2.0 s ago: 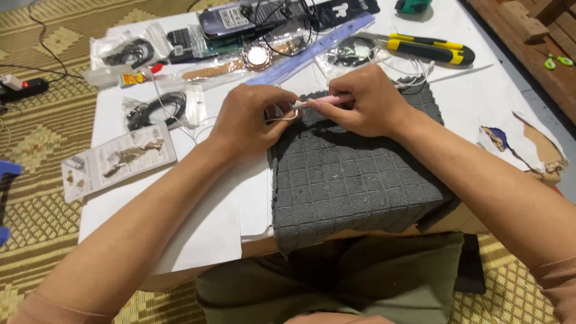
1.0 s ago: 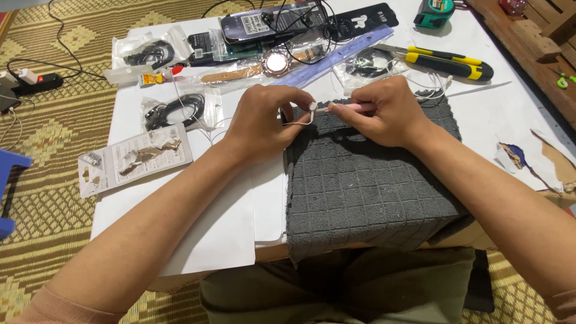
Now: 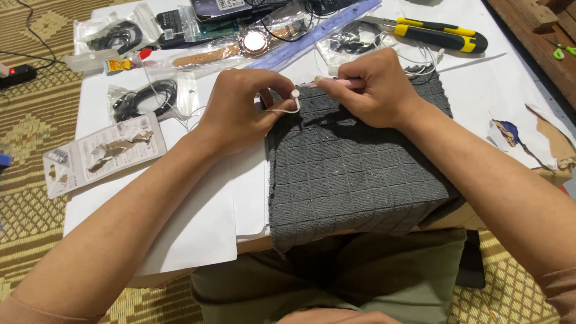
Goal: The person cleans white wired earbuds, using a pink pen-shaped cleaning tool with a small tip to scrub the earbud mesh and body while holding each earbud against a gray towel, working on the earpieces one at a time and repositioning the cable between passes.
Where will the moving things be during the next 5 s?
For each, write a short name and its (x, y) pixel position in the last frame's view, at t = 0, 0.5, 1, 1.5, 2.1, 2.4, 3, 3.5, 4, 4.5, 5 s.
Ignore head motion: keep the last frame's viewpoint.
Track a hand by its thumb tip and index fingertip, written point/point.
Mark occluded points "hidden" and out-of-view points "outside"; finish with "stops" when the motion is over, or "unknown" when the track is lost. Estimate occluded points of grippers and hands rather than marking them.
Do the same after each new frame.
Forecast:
pink pen-shaped cleaning tool: (340, 84) (336, 88) (336, 89) (333, 89) (333, 93) (336, 92) (335, 95) stops
right hand: (320, 83)/(358, 103) (314, 90)/(352, 108) (315, 89)/(350, 109) (314, 89)/(351, 110) (314, 95)/(346, 112) (317, 91)/(349, 110) (314, 99)/(352, 113) (314, 98)/(349, 112) (315, 99)/(346, 110) (313, 103)/(347, 110) (314, 99)/(338, 105)

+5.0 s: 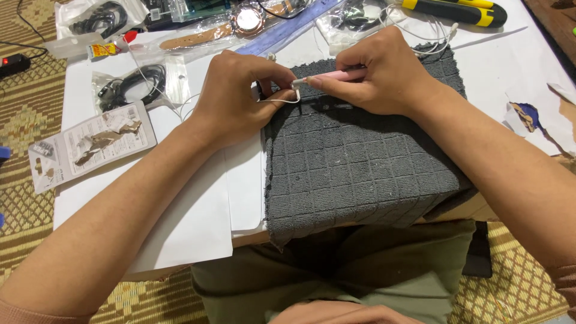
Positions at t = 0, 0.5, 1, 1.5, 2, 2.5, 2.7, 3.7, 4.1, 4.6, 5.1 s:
pink pen-shaped cleaning tool: (335, 76) (336, 74) (342, 70) (346, 70) (343, 74) (347, 77) (348, 74) (349, 40) (347, 46) (342, 47) (353, 28)
white wired earbuds: (296, 89) (297, 88) (298, 82) (294, 84) (307, 116) (313, 121) (313, 122) (313, 97) (312, 101) (311, 99) (313, 86)
left hand: (291, 94)/(298, 87) (292, 94)/(296, 85) (297, 91)/(295, 81) (284, 97)/(295, 80) (291, 99)/(298, 93) (284, 106)/(307, 84) (287, 125)/(300, 103) (311, 105)/(295, 99) (308, 106)/(296, 101) (309, 110)/(297, 106) (307, 103)/(294, 92)
right hand: (315, 81)/(342, 87) (314, 79)/(350, 92) (319, 74)/(357, 89) (318, 75)/(370, 88) (323, 78)/(374, 88) (324, 85)/(369, 95) (329, 90)/(363, 89) (327, 95)/(358, 84) (323, 99)/(359, 86) (324, 103)/(352, 87) (327, 85)/(348, 72)

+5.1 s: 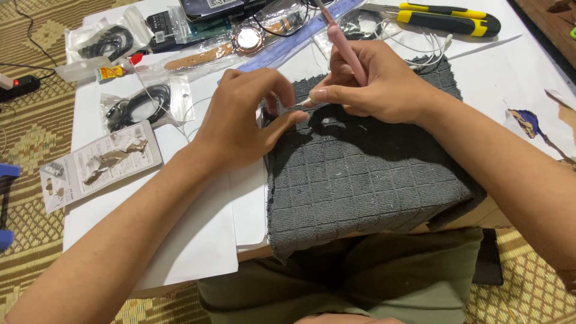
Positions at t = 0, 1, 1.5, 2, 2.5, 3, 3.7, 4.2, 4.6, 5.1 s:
pink pen-shaped cleaning tool: (343, 45) (335, 82) (335, 84) (332, 87) (333, 90) (333, 89) (335, 91) (335, 91) (336, 92) (333, 87)
white wired earbuds: (307, 102) (296, 86) (294, 86) (293, 89) (294, 93) (292, 93) (296, 93) (297, 96) (290, 89) (294, 91)
left hand: (302, 118)/(288, 108) (292, 93)/(288, 102) (288, 88)/(287, 109) (286, 91)/(284, 107) (292, 102)/(283, 104) (290, 103)/(274, 67) (294, 102)/(275, 68) (295, 100)/(278, 81) (289, 97)/(266, 68) (289, 97)/(277, 61)
right hand: (321, 100)/(340, 86) (321, 84)/(366, 106) (319, 87)/(357, 103) (317, 93)/(347, 107) (318, 96)/(343, 109) (318, 97)/(351, 112) (321, 98)/(364, 119) (321, 98)/(350, 117) (323, 99)/(347, 118) (322, 93)/(354, 116)

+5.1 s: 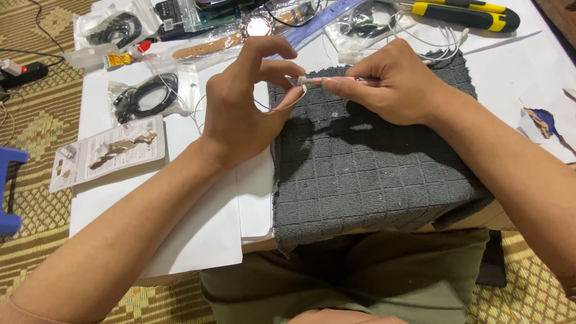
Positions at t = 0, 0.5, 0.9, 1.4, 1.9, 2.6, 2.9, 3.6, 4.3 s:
left hand: (297, 90)/(287, 52) (299, 91)/(286, 32) (296, 97)/(290, 31) (301, 91)/(288, 24) (303, 97)/(289, 28) (303, 100)/(291, 29) (302, 103)/(291, 29) (304, 103)/(308, 61) (299, 103)/(304, 54)
right hand: (330, 87)/(363, 111) (328, 90)/(372, 111) (328, 89)/(368, 111) (331, 86)/(360, 107) (331, 79)/(379, 104) (331, 86)/(364, 106) (328, 86)/(359, 105) (328, 100)/(362, 112) (329, 93)/(360, 108)

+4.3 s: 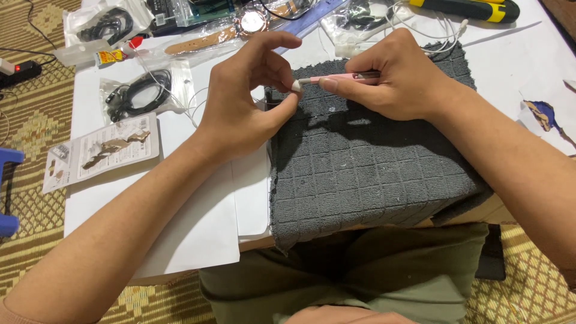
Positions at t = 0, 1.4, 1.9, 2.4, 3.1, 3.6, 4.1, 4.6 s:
pink pen-shaped cleaning tool: (340, 78) (343, 80) (338, 84) (337, 84) (341, 86) (341, 86) (339, 88) (348, 37)
white wired earbuds: (296, 86) (300, 89) (296, 97) (306, 94) (308, 95) (306, 96) (310, 86) (319, 93)
left hand: (295, 98)/(300, 46) (299, 95)/(298, 85) (293, 100)/(289, 50) (310, 101)/(296, 26) (314, 106)/(310, 83) (309, 102)/(300, 93) (313, 101)/(308, 88) (313, 107)/(304, 37)
right hand: (327, 86)/(358, 102) (328, 88)/(355, 104) (324, 95)/(341, 104) (324, 93)/(356, 108) (323, 97)/(349, 108) (323, 96)/(365, 111) (324, 96)/(355, 107) (324, 86)/(341, 83)

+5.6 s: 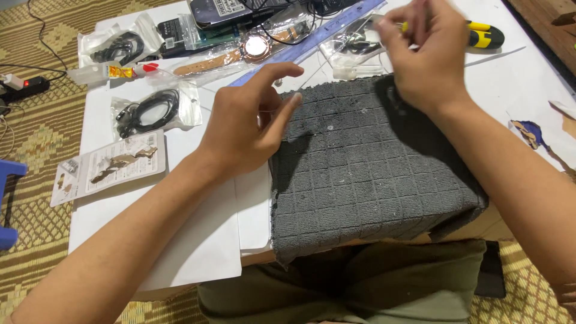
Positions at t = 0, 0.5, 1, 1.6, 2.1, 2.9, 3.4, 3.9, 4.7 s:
pink pen-shaped cleaning tool: (419, 20) (375, 31) (356, 48) (348, 56) (327, 99) (336, 95) (323, 103) (328, 105) (338, 96)
white wired earbuds: (347, 52) (332, 83) (324, 109) (321, 110) (300, 104) (298, 107) stops
left hand: (296, 102)/(303, 72) (267, 74)/(308, 68) (288, 104)/(296, 61) (327, 151)/(332, 125) (323, 148)/(321, 88) (322, 152)/(316, 87) (323, 157)/(318, 88) stops
right hand: (380, 22)/(393, 30) (343, 91)/(368, 68) (342, 114)/(360, 93) (336, 118)/(340, 98) (337, 97)/(354, 121) (325, 104)/(328, 103) (327, 108)/(319, 113) (328, 94)/(340, 118) (322, 97)/(332, 97)

